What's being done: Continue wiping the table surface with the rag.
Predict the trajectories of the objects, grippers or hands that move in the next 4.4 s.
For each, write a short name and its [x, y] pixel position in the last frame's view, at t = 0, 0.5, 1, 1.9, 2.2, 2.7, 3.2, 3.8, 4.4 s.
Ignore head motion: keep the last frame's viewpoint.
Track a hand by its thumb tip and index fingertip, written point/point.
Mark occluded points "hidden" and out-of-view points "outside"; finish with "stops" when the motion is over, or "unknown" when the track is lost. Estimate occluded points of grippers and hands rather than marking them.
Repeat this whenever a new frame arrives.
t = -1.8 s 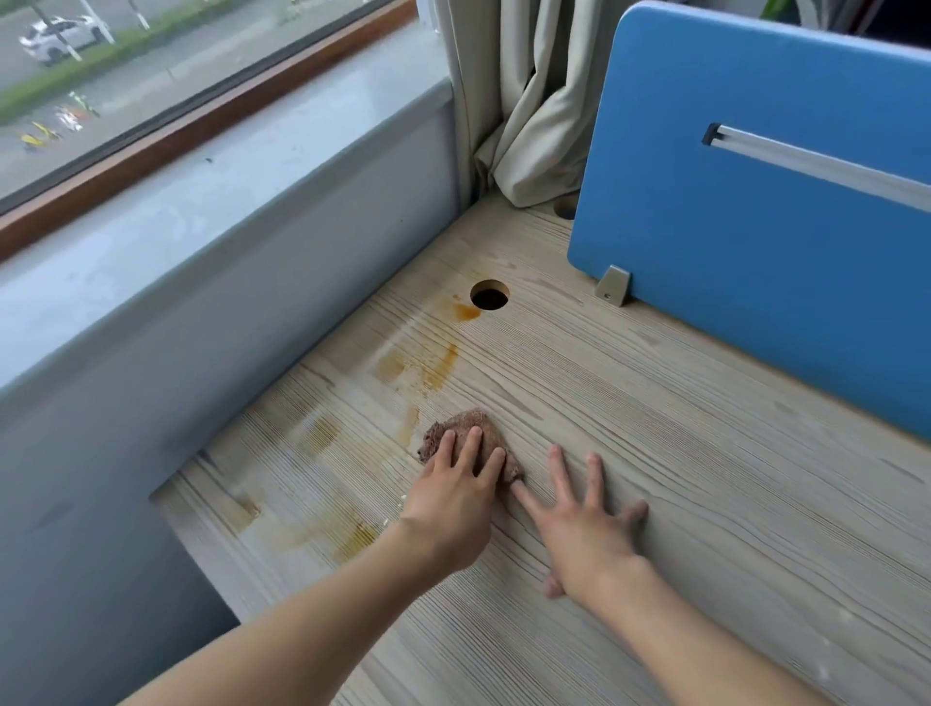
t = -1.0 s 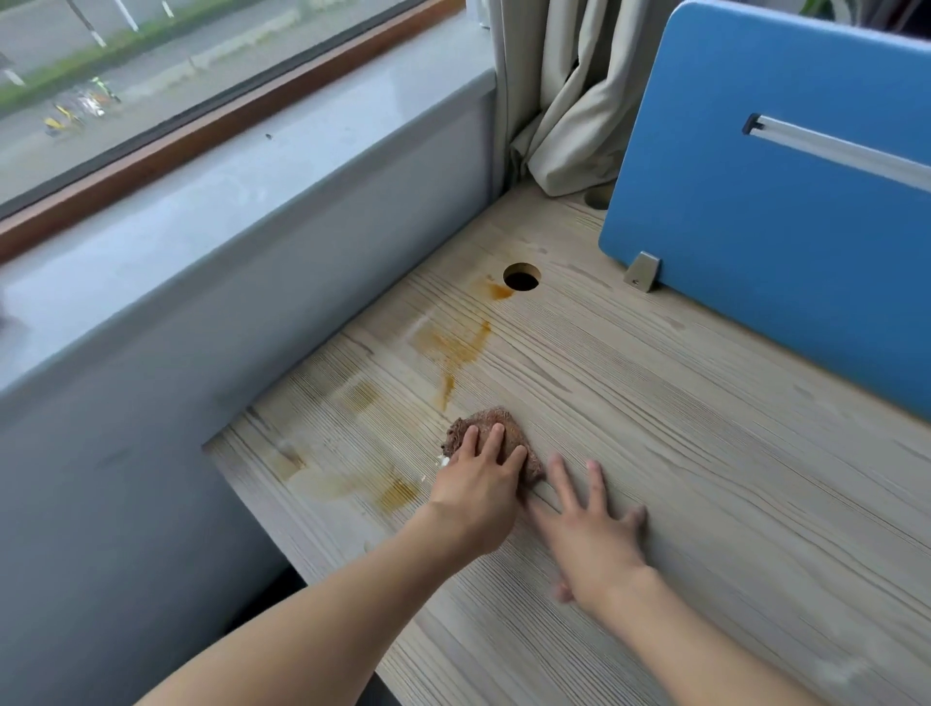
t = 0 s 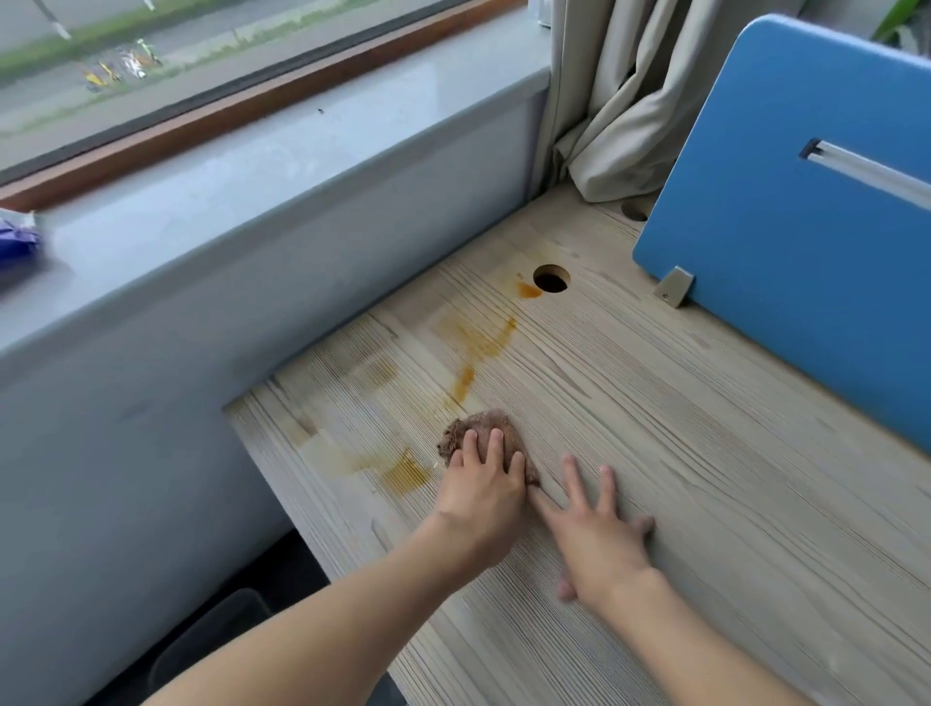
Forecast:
pinkish-brown rag: [487, 445] [468, 449] [449, 449] [429, 480] [419, 499] [381, 481] [362, 515] [374, 510] [445, 496]
left hand: [501, 504]/[515, 440] [472, 497]/[495, 439] [458, 502]/[479, 441] [431, 528]/[457, 465] [425, 561]/[448, 491] [382, 535]/[412, 466] [368, 573]/[399, 500] [408, 561]/[414, 496] [450, 546]/[474, 490]
right hand: [565, 587]/[529, 477] [536, 604]/[495, 499] [537, 611]/[490, 495] [511, 630]/[463, 531] [510, 627]/[459, 529] [510, 626]/[457, 525] [512, 622]/[457, 522] [510, 619]/[455, 523] [510, 627]/[466, 535]

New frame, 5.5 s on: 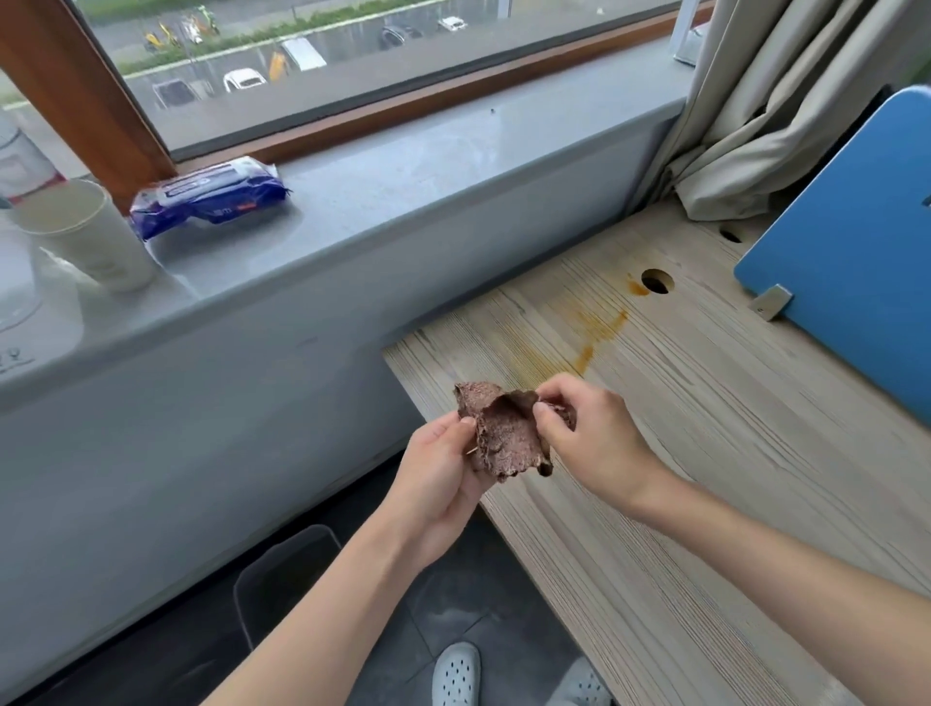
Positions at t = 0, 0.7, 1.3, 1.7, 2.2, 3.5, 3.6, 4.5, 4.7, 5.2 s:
pinkish-brown rag: [506, 429] [495, 383] [505, 372] [491, 409] [484, 423] [493, 397] [501, 411] [530, 402] [527, 375] [544, 383]
left hand: [475, 422]/[514, 413] [487, 358]/[518, 368] [447, 342]/[455, 348] [487, 381]/[491, 378] [425, 395]/[410, 394] [433, 402]/[423, 407] stops
right hand: [534, 404]/[528, 408] [511, 360]/[499, 382] [566, 345]/[544, 353] [515, 392]/[497, 387] [464, 451]/[461, 407] [468, 424]/[471, 379] [479, 442]/[481, 402] [506, 428]/[510, 388] [506, 394]/[508, 361] [518, 405]/[523, 371]

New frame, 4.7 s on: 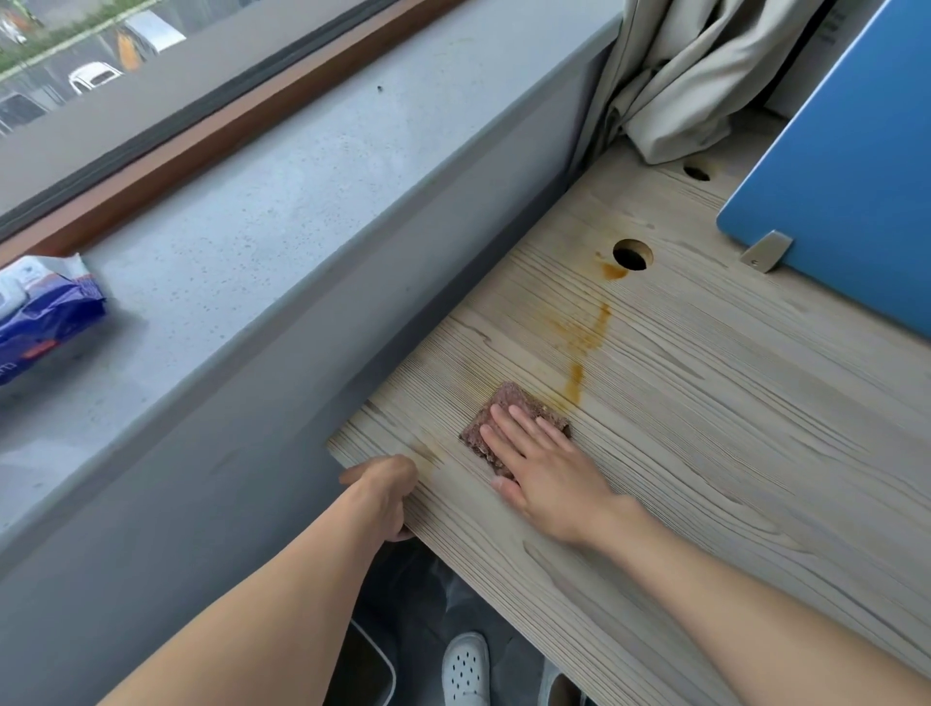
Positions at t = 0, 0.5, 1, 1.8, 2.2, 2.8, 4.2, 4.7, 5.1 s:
pinkish-brown rag: [514, 426] [536, 431] [528, 415] [533, 400] [534, 384] [543, 364] [570, 327] [587, 323] [587, 301]
left hand: [404, 474]/[393, 473] [403, 473]/[391, 473] [418, 456]/[392, 401] [564, 437]/[580, 392] [575, 413]/[582, 370] [581, 391]/[591, 353] [614, 357]/[622, 320] [616, 345]/[637, 315] [622, 323]/[637, 289]
right hand: [496, 469]/[487, 415] [515, 479]/[508, 423] [573, 438]/[588, 356] [630, 446]/[636, 355] [627, 444]/[632, 353] [636, 432]/[640, 346] [649, 385]/[668, 311] [649, 387]/[668, 304] [650, 386]/[671, 301]

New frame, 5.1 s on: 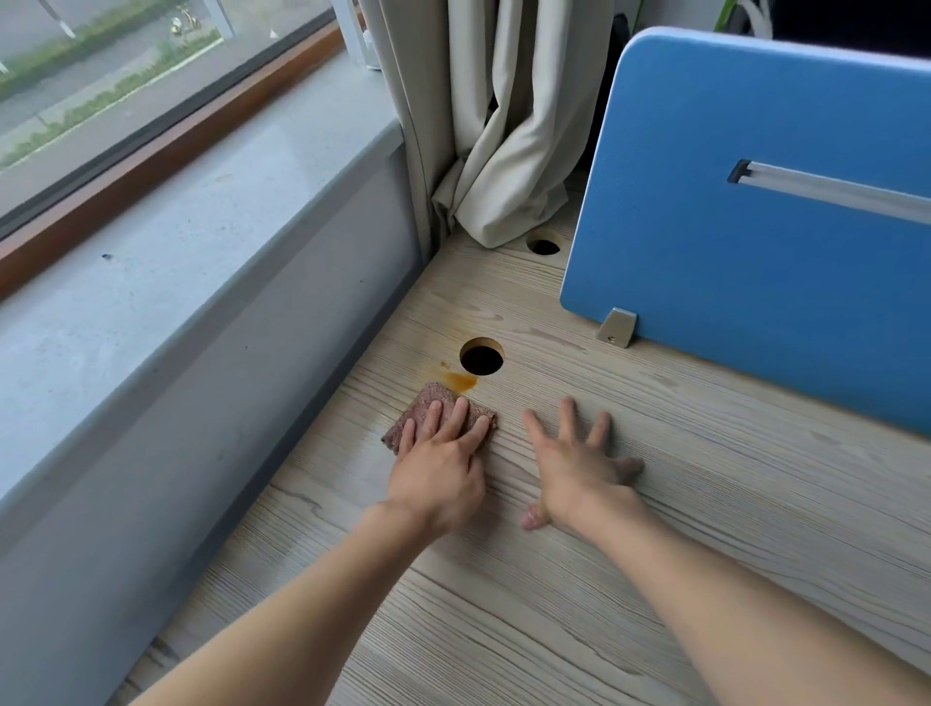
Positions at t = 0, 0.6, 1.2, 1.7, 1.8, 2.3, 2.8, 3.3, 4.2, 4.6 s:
pinkish-brown rag: [439, 422] [439, 398] [452, 382] [495, 370] [498, 364] [468, 329] [427, 319] [411, 329] [409, 357] [397, 361]
left hand: [471, 451]/[485, 403] [473, 427]/[485, 382] [483, 412]/[494, 361] [516, 406]/[537, 364] [522, 401]/[540, 358] [504, 344]/[502, 314] [457, 334]/[456, 304] [437, 340]/[440, 309] [424, 370]/[431, 334] [411, 379]/[419, 340]
right hand: [519, 521]/[528, 405] [502, 499]/[512, 399] [503, 502]/[516, 402] [500, 504]/[549, 394] [501, 503]/[550, 396] [504, 503]/[544, 395] [503, 505]/[530, 391] stops

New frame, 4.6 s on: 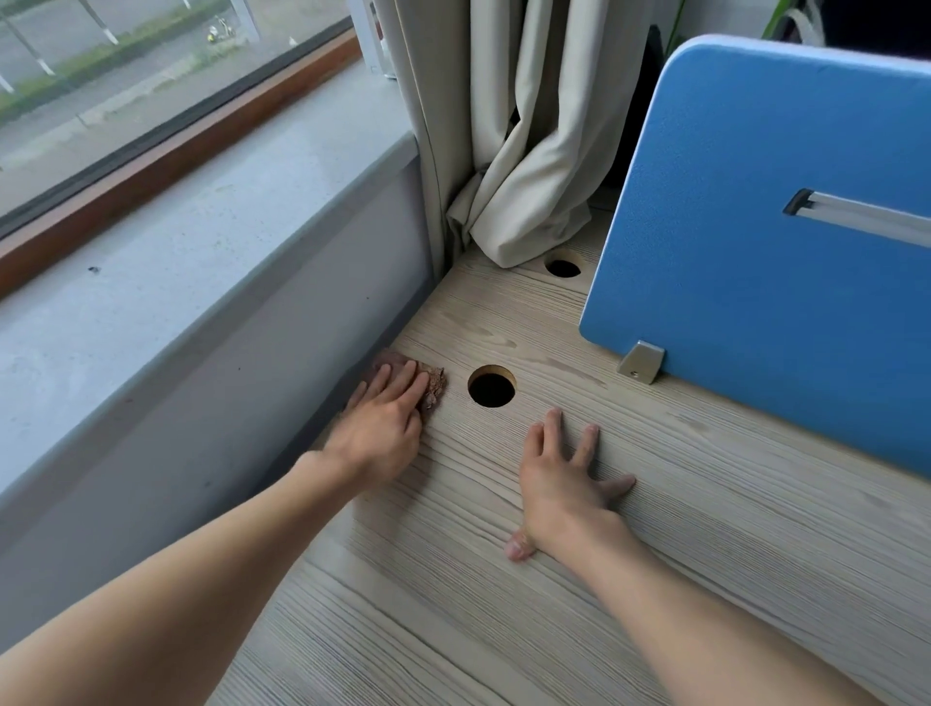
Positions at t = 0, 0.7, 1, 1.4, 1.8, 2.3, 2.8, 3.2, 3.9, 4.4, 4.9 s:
pinkish-brown rag: [400, 387] [386, 422] [379, 435] [361, 431] [362, 447] [358, 475] [343, 494] [339, 501] [315, 534] [282, 534] [279, 594]
left hand: [415, 407]/[425, 365] [405, 443]/[417, 397] [396, 461]/[411, 411] [376, 452]/[391, 406] [367, 469]/[388, 416] [372, 507]/[394, 450] [345, 519]/[371, 463] [348, 531]/[368, 472] [322, 567]/[342, 500] [301, 557]/[314, 496] [302, 650]/[327, 564]
right hand: [508, 557]/[542, 426] [508, 557]/[498, 429] [486, 597]/[449, 494] [491, 596]/[451, 494] [490, 598]/[450, 491] [484, 602]/[448, 492] [478, 608]/[448, 490] [478, 607]/[448, 489] [444, 689]/[388, 568] [455, 681]/[393, 569] outside/[354, 621]

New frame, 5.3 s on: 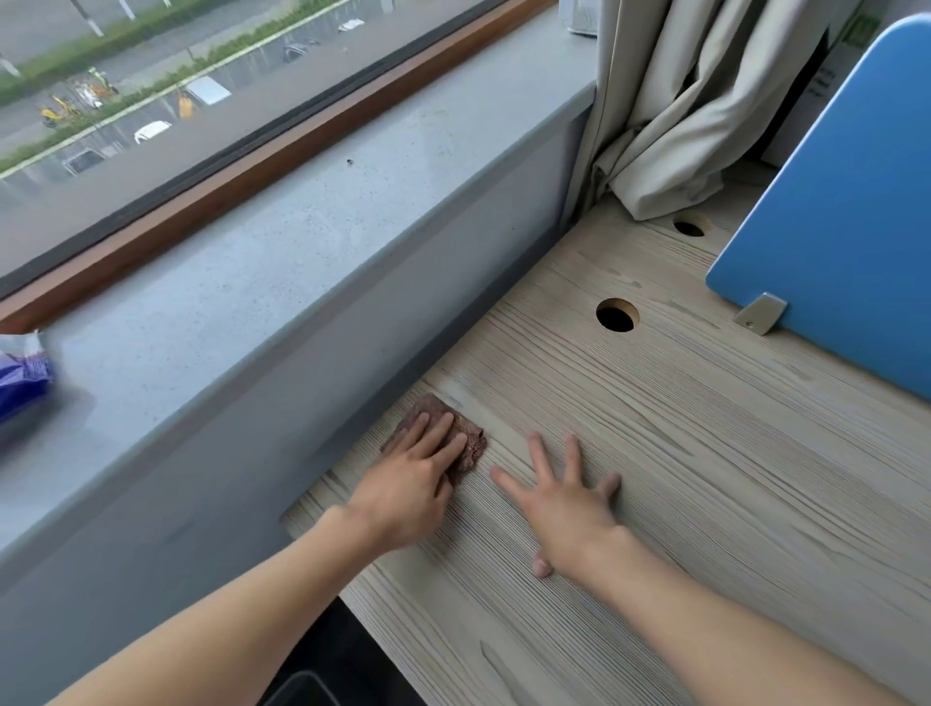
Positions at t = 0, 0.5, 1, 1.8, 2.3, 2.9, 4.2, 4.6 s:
pinkish-brown rag: [433, 437] [400, 441] [401, 466] [364, 516] [335, 515] [391, 610] [491, 414] [472, 444]
left hand: [451, 472]/[463, 423] [413, 459]/[418, 416] [420, 503]/[431, 455] [355, 555]/[390, 497] [331, 543]/[359, 489] [364, 605]/[402, 571] [376, 527]/[378, 431] [374, 529]/[379, 425]
right hand: [539, 569]/[495, 463] [525, 593]/[473, 483] [527, 591]/[473, 485] [504, 623]/[450, 509] [504, 616]/[456, 523] [429, 650]/[385, 561] [453, 456]/[458, 402] [450, 496]/[440, 442]

